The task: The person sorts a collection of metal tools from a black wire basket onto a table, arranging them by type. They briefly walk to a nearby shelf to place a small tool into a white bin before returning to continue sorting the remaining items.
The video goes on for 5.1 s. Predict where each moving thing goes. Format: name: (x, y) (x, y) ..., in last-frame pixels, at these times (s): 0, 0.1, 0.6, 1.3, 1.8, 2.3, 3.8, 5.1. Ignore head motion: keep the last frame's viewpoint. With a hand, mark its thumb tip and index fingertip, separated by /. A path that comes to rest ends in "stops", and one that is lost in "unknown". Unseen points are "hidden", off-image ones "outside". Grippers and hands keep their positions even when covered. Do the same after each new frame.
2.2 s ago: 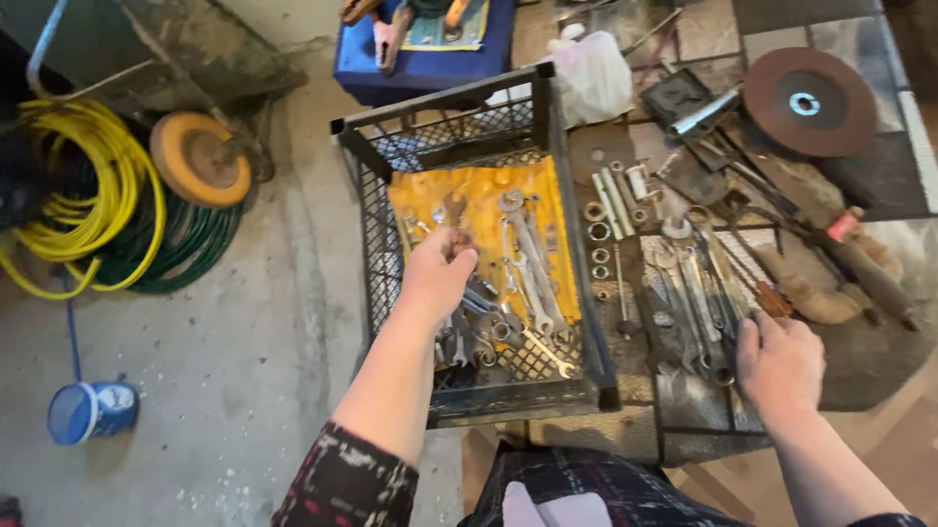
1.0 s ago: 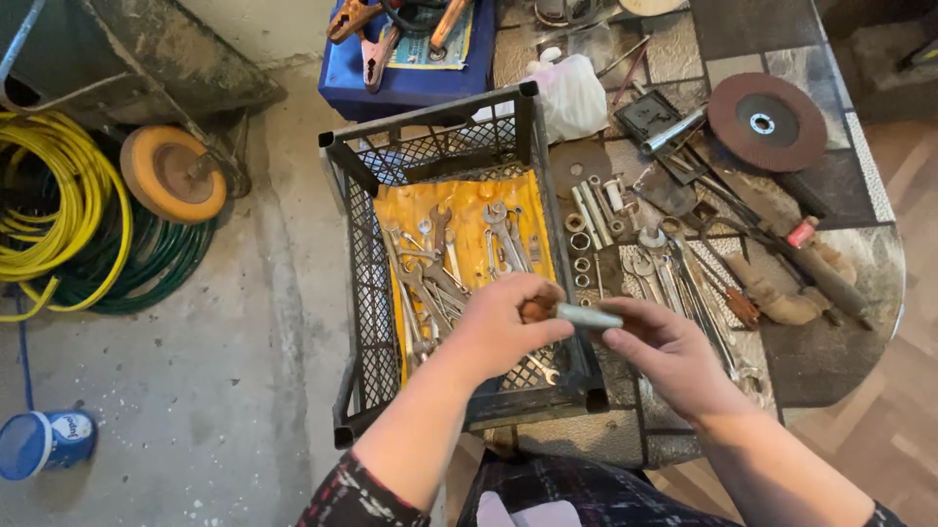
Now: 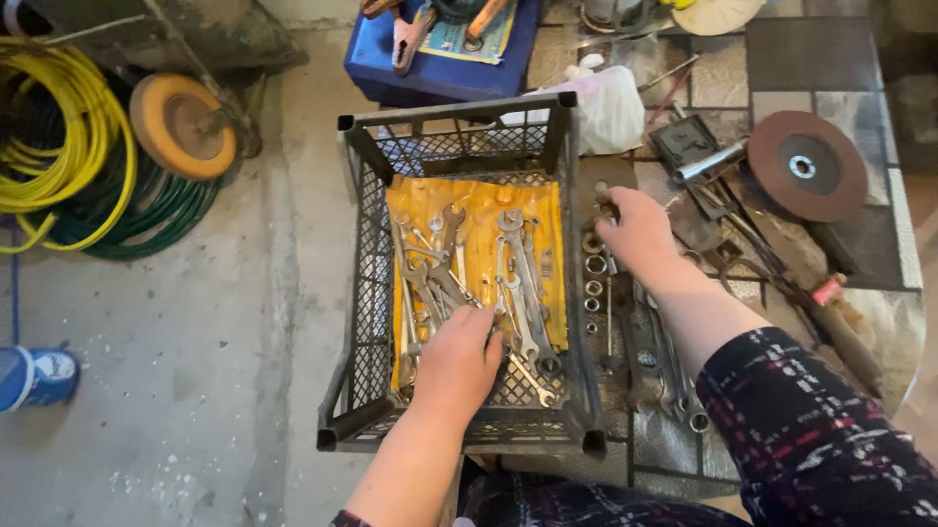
long silver socket: (632, 242) (628, 238) (610, 221) (617, 233) stops
large dark open-end wrench: (446, 284) (446, 284) (446, 284) (446, 284) (446, 284) (446, 284) (455, 315) (469, 235)
left hand: (497, 334)/(492, 326) (482, 322)/(480, 318) (409, 298)/(407, 294) (424, 246)/(431, 238) (426, 247)/(444, 247) (452, 224)/(446, 232) (452, 278)/(460, 277) (466, 270)/(465, 269)
right hand: (599, 219)/(601, 200) (589, 220)/(595, 207) (599, 233)/(607, 199) (663, 365)/(672, 337) (667, 389)/(678, 364) (667, 387)/(678, 365) (705, 362)/(702, 356) (677, 369)/(684, 348)

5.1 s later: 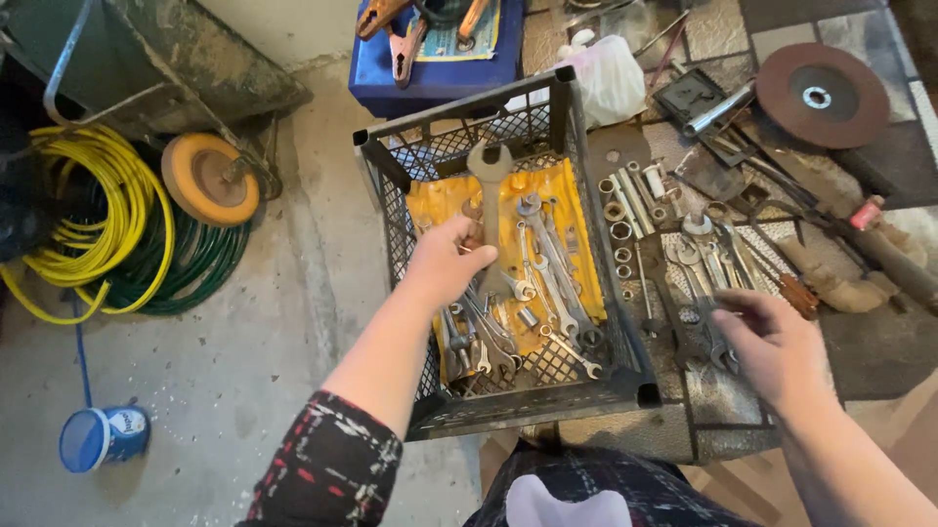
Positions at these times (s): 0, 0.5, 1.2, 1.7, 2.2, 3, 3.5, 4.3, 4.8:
large dark open-end wrench: (490, 205) (643, 226) (766, 268) (737, 270) stops
short silver socket: (528, 316) (528, 316) (528, 316) (528, 316) (551, 309) (603, 294) (672, 284) (629, 307) (628, 302)
left hand: (492, 252)/(491, 252) (638, 267)/(621, 261) (607, 260)/(592, 249) (490, 260)/(485, 264) (516, 330)/(530, 311) (599, 307)/(585, 294) (574, 291)/(569, 281) (511, 298)/(509, 292) (534, 267)/(527, 270)
right hand: (718, 318)/(722, 297) (654, 299)/(656, 270) (749, 335)/(760, 304) (743, 333)/(754, 306) (749, 336)/(767, 303) (646, 337)/(646, 292) (671, 300)/(674, 275) (631, 326)/(627, 297) (675, 335)/(684, 312)

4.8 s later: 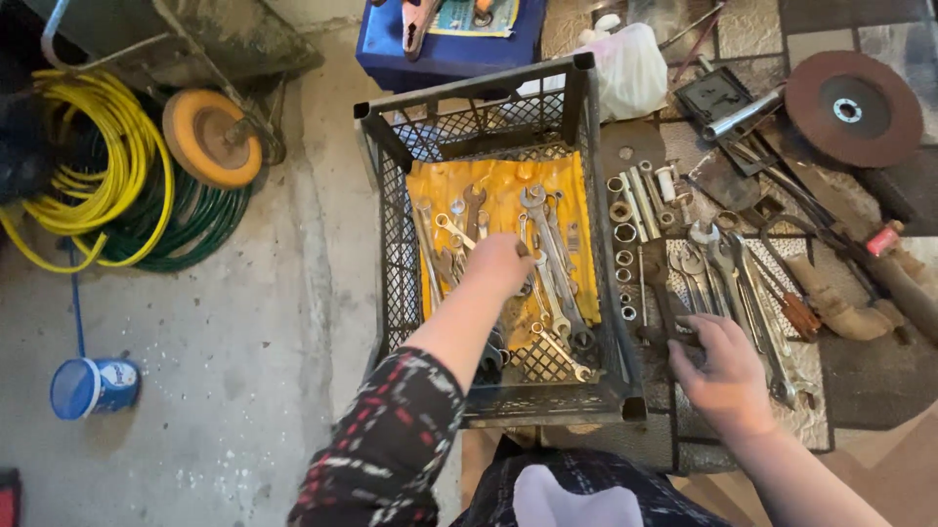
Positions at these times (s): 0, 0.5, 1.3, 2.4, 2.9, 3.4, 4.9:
large silver combination wrench: (555, 263) (554, 253) (628, 265) (732, 287) (737, 284) (748, 291) (758, 308)
medium silver open-end wrench: (551, 296) (551, 296) (551, 296) (551, 296) (551, 296) (554, 291) (732, 298)
left hand: (535, 267)/(527, 268) (568, 253)/(544, 259) (623, 262)/(625, 267) (619, 285)/(618, 274) (511, 257)/(510, 261) (566, 291)/(537, 296) (689, 341)/(680, 333)
right hand: (673, 350)/(685, 326) (687, 368)/(700, 346) (690, 329)/(687, 285) (740, 336)/(755, 316) (747, 341)/(765, 316) (749, 345)/(776, 316) (746, 339)/(750, 323)

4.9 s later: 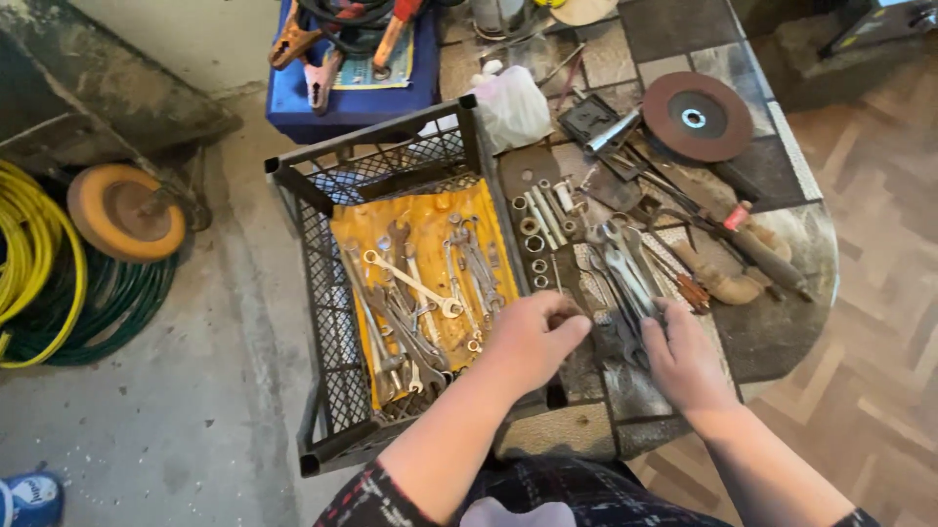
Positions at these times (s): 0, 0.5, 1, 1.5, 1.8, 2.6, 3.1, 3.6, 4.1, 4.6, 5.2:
medium silver open-end wrench: (627, 285) (609, 312) (600, 303) (594, 308) (595, 317) (615, 312) stops
long shiny combination wrench: hidden hidden hidden hidden hidden (420, 255) (649, 208) (848, 272) (763, 275) (790, 250) (790, 250)
left hand: (584, 326)/(581, 322) (555, 322)/(558, 326) (551, 331)/(551, 328) (385, 283)/(388, 283) (378, 290)/(388, 286) (409, 280)/(426, 267) (547, 239)/(544, 238) (685, 333)/(678, 321) (630, 320)/(635, 306) (544, 299)/(546, 287) (557, 311)/(557, 300)
right hand: (646, 320)/(650, 305) (622, 347)/(624, 332) (614, 352)/(614, 335) (597, 361)/(614, 338) (607, 357)/(622, 330) (619, 362)/(620, 336) (632, 346)/(632, 310) (718, 350)/(724, 332) (717, 339)/(723, 325) (677, 318)/(682, 312) (621, 307)/(643, 284)

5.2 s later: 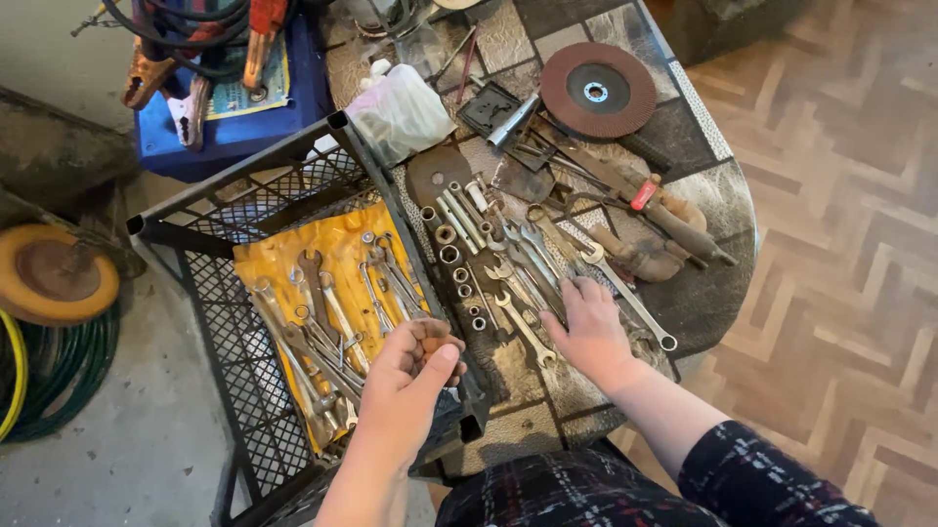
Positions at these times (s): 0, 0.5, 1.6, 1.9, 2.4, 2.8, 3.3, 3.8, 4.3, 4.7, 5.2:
large silver combination wrench: (542, 263) (542, 263) (542, 263) (566, 291) (544, 287) (610, 260) (605, 253) (596, 250) stops
tarnished ring wrench: (560, 242) (560, 242) (560, 242) (560, 242) (560, 242) (560, 242) (560, 242) (560, 242) (570, 247) (579, 251) (581, 263)
left hand: (449, 349)/(451, 334) (444, 351)/(446, 336) (452, 353)/(454, 338) (458, 356)/(460, 340) (468, 359)/(471, 342) (474, 358)/(475, 343) (468, 359)/(470, 344) (462, 364)/(464, 352) stops
right hand: (542, 311)/(564, 281) (617, 313)/(630, 304) (615, 312)/(620, 307) (608, 352)/(614, 339) (588, 342)/(594, 348) (653, 322)/(669, 331) (628, 326)/(636, 307) (546, 311)/(559, 314) (590, 283)/(593, 300) (630, 279)/(636, 289) (596, 310)/(608, 313)

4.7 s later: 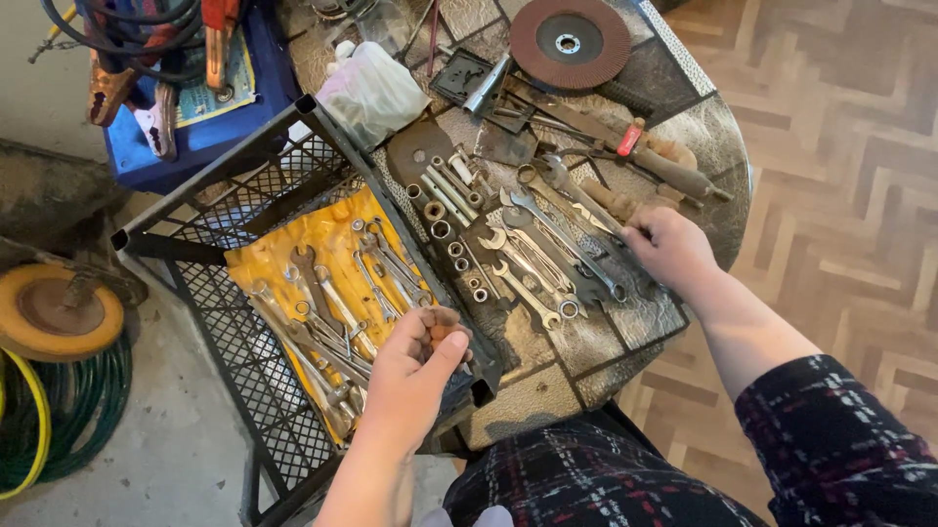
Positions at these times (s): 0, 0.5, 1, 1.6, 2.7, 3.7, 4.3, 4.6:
black plastic mesh crate: (308, 307) (308, 307) (308, 307) (308, 307) (336, 297) (320, 312) (340, 308) (332, 305)
bright chrome wrench: (564, 243) (556, 231) (556, 227) (565, 216) (560, 226) stops
small shiny combination wrench: hidden hidden hidden hidden (400, 387) (378, 369) (535, 266) (537, 269)
left hand: (458, 336)/(460, 325) (457, 334)/(459, 322) (457, 334)/(459, 322) (444, 335)/(447, 324) (254, 421)/(248, 398) (256, 427)/(252, 422) (272, 417)/(261, 406) (276, 413)/(260, 401)
right hand: (624, 229)/(631, 239) (593, 265)/(605, 267) (594, 270)/(607, 278) (600, 261)/(616, 263) (398, 330)/(400, 315) (381, 370)/(389, 352) (547, 263)/(555, 259) (562, 292)/(567, 281)

